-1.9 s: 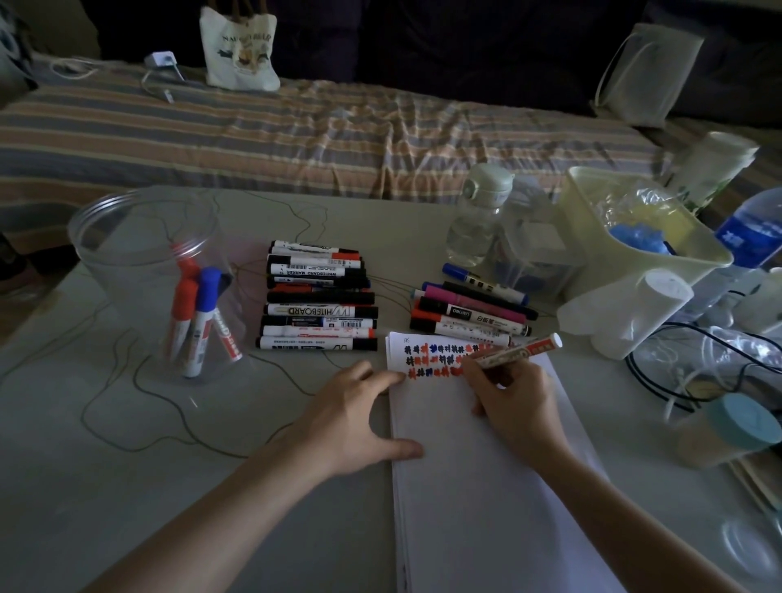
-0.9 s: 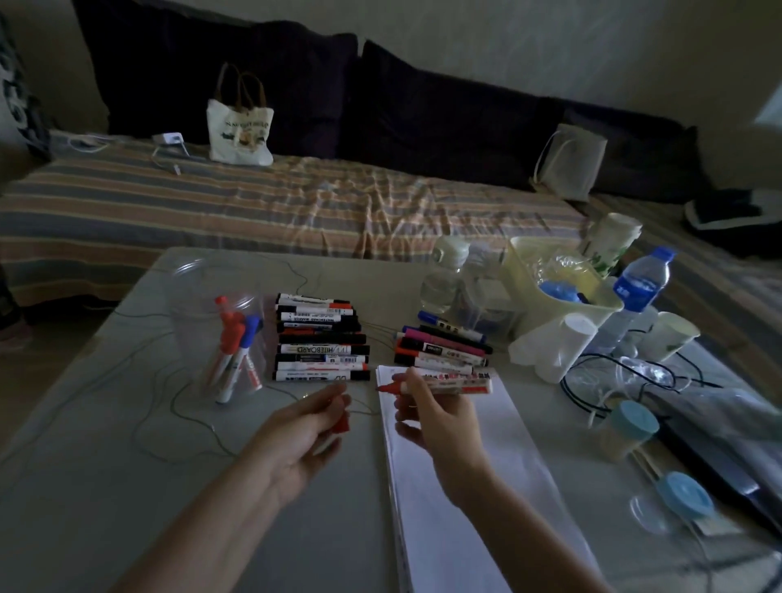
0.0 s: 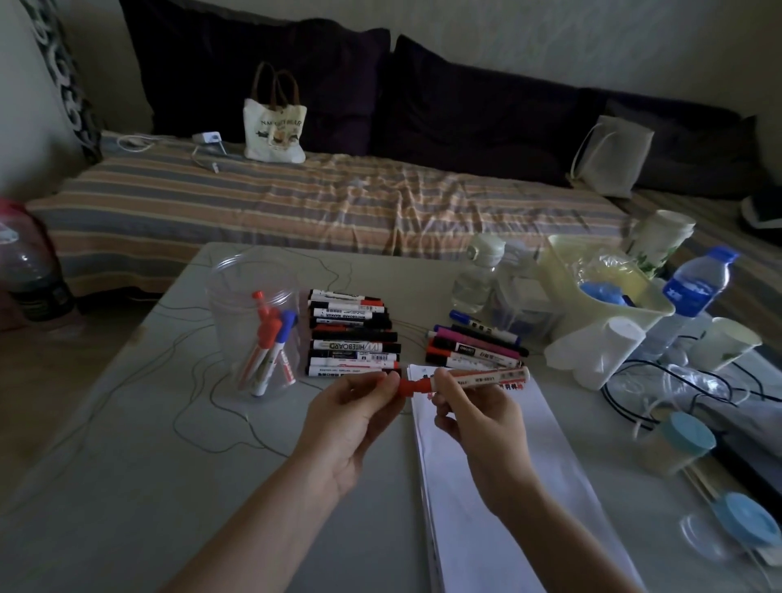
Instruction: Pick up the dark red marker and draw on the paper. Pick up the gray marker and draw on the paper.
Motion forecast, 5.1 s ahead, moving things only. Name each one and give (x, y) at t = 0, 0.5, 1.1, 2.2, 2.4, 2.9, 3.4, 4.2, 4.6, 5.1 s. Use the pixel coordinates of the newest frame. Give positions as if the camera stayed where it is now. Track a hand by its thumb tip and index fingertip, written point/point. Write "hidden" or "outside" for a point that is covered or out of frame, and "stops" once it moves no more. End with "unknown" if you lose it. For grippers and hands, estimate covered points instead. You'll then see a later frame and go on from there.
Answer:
red marker with white barrel: (470, 380) (459, 389) (389, 362) (274, 350) (253, 348) stops
red marker cap: (404, 386) (398, 384) (345, 341) (275, 326) (262, 323) stops
white marker with bold black lettering: (348, 370) (348, 370) (348, 370) (348, 370) (348, 370) (343, 380) (459, 393) (510, 449) (480, 411) (507, 414)
black marker cap: (391, 373) (391, 373) (391, 373) (391, 373) (391, 373) (399, 383) (409, 394) (457, 400) (408, 374) (404, 406)
left hand: (394, 377)/(389, 374) (410, 378)/(396, 376) (348, 344)/(334, 331) (278, 281)/(264, 261) (345, 397)/(348, 388) (331, 425)/(337, 408) (390, 392)/(395, 400) (455, 384)/(468, 388) (404, 352)/(419, 362) (418, 396)/(424, 394)
right hand: (438, 369)/(431, 385) (427, 383)/(418, 392) (438, 378)/(419, 393) (401, 364)/(391, 369) (392, 381)/(381, 362) (356, 403)/(360, 388) (448, 393)/(443, 396) (482, 407)/(463, 425) (467, 404)/(467, 434) (517, 402)/(501, 377)

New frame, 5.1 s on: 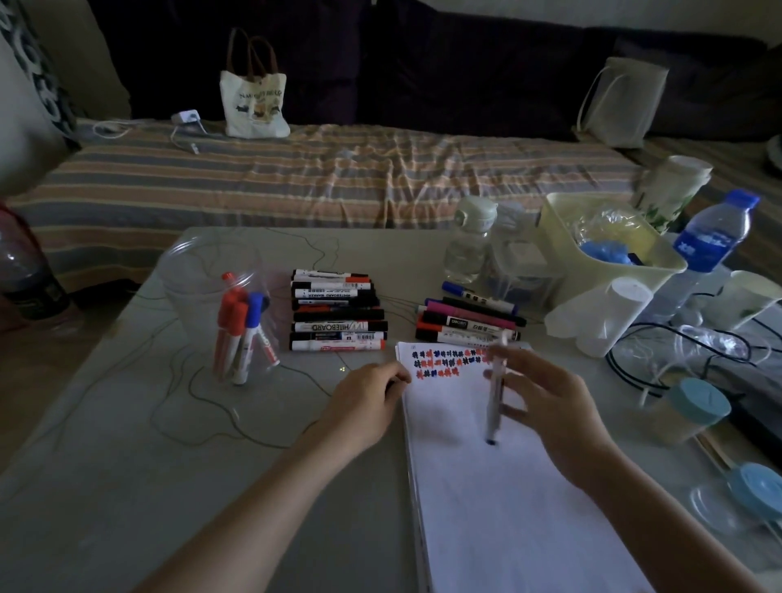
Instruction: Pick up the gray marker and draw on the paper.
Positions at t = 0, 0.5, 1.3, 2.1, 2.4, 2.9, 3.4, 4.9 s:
white marker with bold black lettering: (496, 391) (540, 349) (516, 347) (515, 348) (515, 349) (526, 335) (482, 361) (470, 364)
black marker cap: (392, 386) (398, 407) (393, 404) (394, 404) (393, 404) (387, 394) (382, 383) (395, 369)
left hand: (403, 376)/(410, 373) (430, 421)/(416, 369) (433, 424)/(417, 370) (433, 425)/(417, 371) (432, 422)/(417, 373) (402, 395)/(404, 394) (365, 379)/(373, 364) (381, 374)/(388, 356)
right hand: (508, 377)/(490, 352) (488, 340)/(488, 342) (472, 353)/(475, 368) (470, 357)/(473, 364) (473, 355)/(476, 366) (475, 344)/(478, 352) (436, 356)/(425, 367) (395, 349)/(383, 368)

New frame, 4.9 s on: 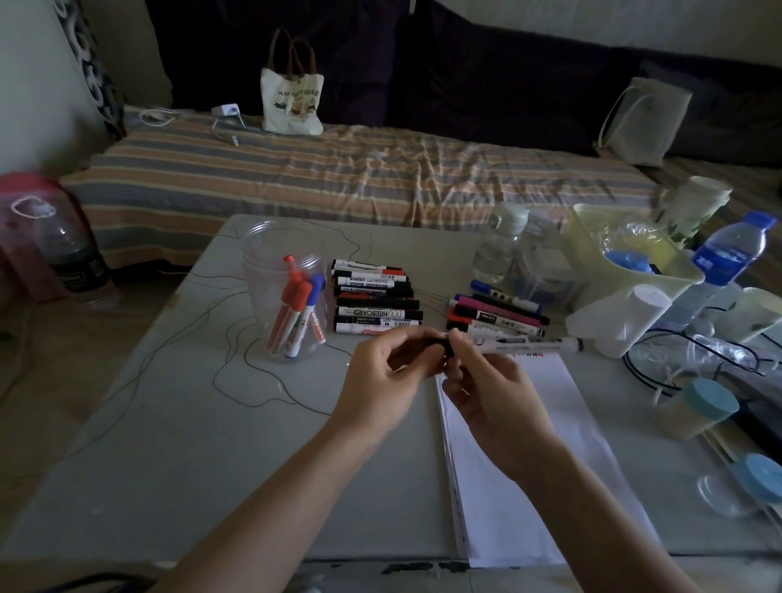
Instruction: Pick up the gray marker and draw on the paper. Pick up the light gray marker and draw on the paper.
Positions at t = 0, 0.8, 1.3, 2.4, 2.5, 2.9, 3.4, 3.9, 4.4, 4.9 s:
white marker with bold black lettering: (513, 346) (299, 260) (275, 256) hidden hidden hidden hidden (302, 295) stops
black marker cap: (445, 347) (247, 228) (259, 218) hidden hidden hidden hidden (306, 276) stops
white marker with red label: (373, 329) (373, 329) (373, 329) (375, 345) (378, 345) (430, 358) (471, 386) (504, 388) (529, 375) (577, 346)
white marker cap: hidden hidden hidden (345, 342) (349, 339) (408, 336) (450, 342) (379, 307) hidden hidden
slim white marker with black cap: (378, 322) (378, 322) (378, 322) (378, 322) (378, 322) (378, 322) (378, 322) (378, 322) (376, 363) (377, 326)
left hand: (436, 349)/(444, 334) (269, 237)/(231, 215) (267, 232)/(247, 199) (371, 392)/(363, 356) (371, 392)/(363, 355) (389, 337)/(392, 342) (448, 346)/(461, 334) (381, 309)/(387, 309) (412, 359)/(412, 359) (452, 366)/(457, 354)
right hand: (454, 327)/(439, 344) (366, 307)/(362, 308) (403, 315)/(393, 326) (378, 347)/(382, 328) (374, 352)/(382, 336) (426, 366)/(419, 366) (472, 371)/(449, 391) (509, 388)/(501, 403) (550, 375)/(538, 343) (537, 340)/(531, 345)

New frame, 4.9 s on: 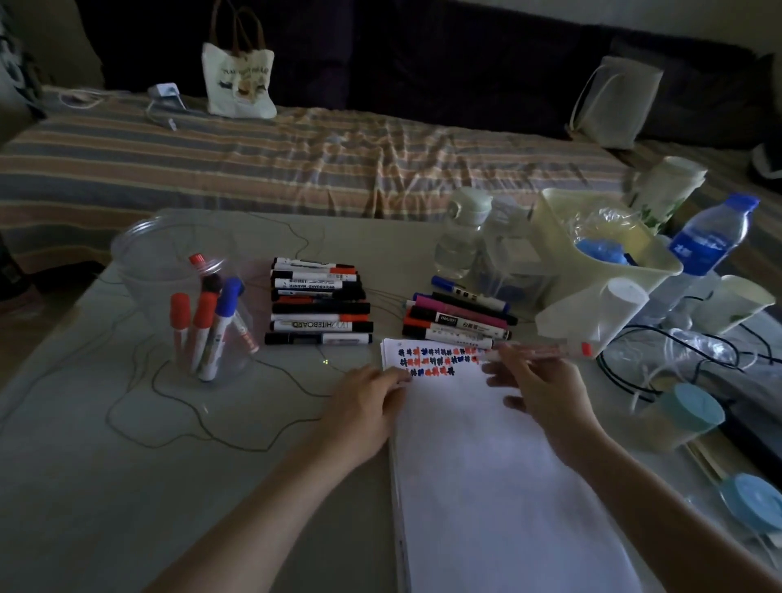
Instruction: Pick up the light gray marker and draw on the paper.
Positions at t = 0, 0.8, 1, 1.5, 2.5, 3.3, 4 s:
white marker with red label: (546, 351) (510, 351) (514, 352) (509, 354) (509, 352) (467, 368) (467, 378)
white marker cap: hidden (387, 396) (386, 396) (387, 395) hidden (388, 378) (405, 382)
left hand: (404, 381)/(410, 365) (419, 417)/(408, 377) (420, 418)/(410, 377) (421, 416)/(410, 378) (388, 390)/(395, 382) (375, 377)/(383, 371) (397, 383)/(402, 374)
right hand: (500, 348)/(493, 354) (468, 359)/(473, 374) (473, 358)/(476, 374) (468, 359)/(471, 371) (455, 359)/(457, 360) (422, 362)/(416, 376) (422, 376)/(410, 389)

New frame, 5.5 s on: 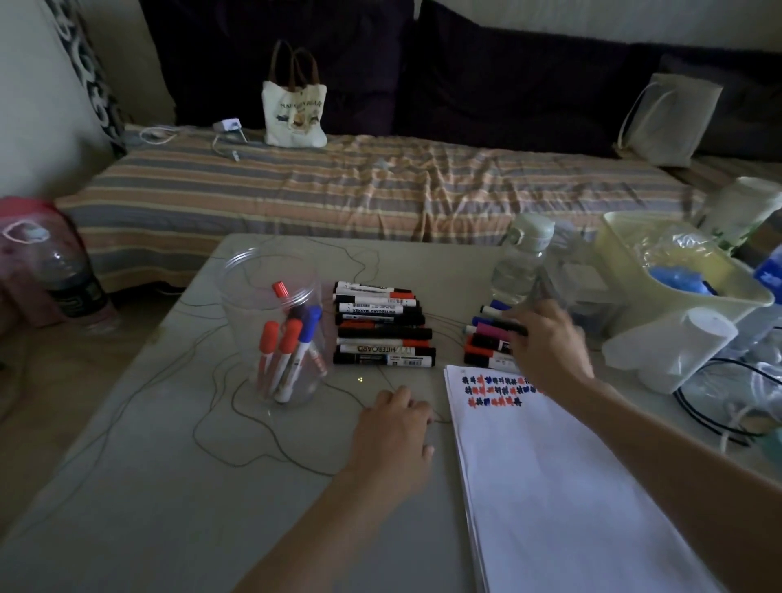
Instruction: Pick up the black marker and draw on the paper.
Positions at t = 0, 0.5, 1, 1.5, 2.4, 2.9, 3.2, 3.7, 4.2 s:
black and gray whiteboard marker: (385, 350) (373, 355) (451, 398) (480, 436) (541, 448) (610, 360) (648, 391) (587, 375) (585, 377)
black marker cap: hidden hidden (416, 371) (452, 403) (414, 389) (444, 427) (445, 436) stops
left hand: (437, 432)/(433, 404) (384, 421)/(370, 385) (400, 412)/(378, 383) (448, 408)/(464, 411) (434, 390)/(433, 393) (465, 425)/(464, 397) (485, 458)/(463, 392) (486, 466)/(467, 396) (487, 465)/(466, 395)
right hand: (512, 330)/(502, 316) (387, 381)/(387, 357) (465, 414)/(458, 416) (489, 447)/(470, 457) (528, 439)/(523, 409) (572, 397)/(558, 375) (585, 384)/(574, 391) (537, 387)/(544, 401) (537, 388)/(540, 398)

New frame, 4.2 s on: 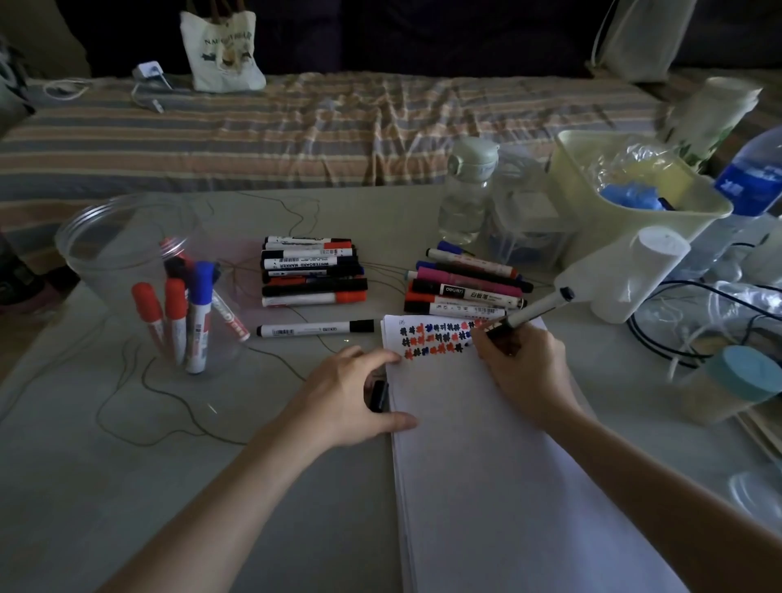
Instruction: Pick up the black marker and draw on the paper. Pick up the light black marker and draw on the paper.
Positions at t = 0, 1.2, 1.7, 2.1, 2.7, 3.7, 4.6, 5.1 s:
black and gray whiteboard marker: (528, 313) (524, 315) (499, 343) (463, 361) (438, 373) (463, 265) (466, 276) (466, 276)
black marker cap: (378, 395) (371, 385) (349, 386) (334, 384) (365, 383) hidden (419, 245) (419, 245)
slim white marker with black cap: (315, 328) (315, 328) (315, 328) (315, 328) (315, 328) (315, 328) (330, 354) (342, 366)
left hand: (419, 416)/(402, 346) (399, 380)/(394, 361) (350, 371)/(345, 366) (331, 388)/(337, 371) (361, 377)/(367, 369) (332, 378)/(326, 326) (288, 367)/(305, 340) (319, 337)/(340, 348)
right hand: (478, 330)/(482, 341) (480, 331)/(483, 341) (433, 350)/(436, 351) (420, 345)/(410, 363) (397, 362)/(397, 393) (502, 285)/(496, 279) (316, 356)/(319, 333) (324, 373)/(329, 393)

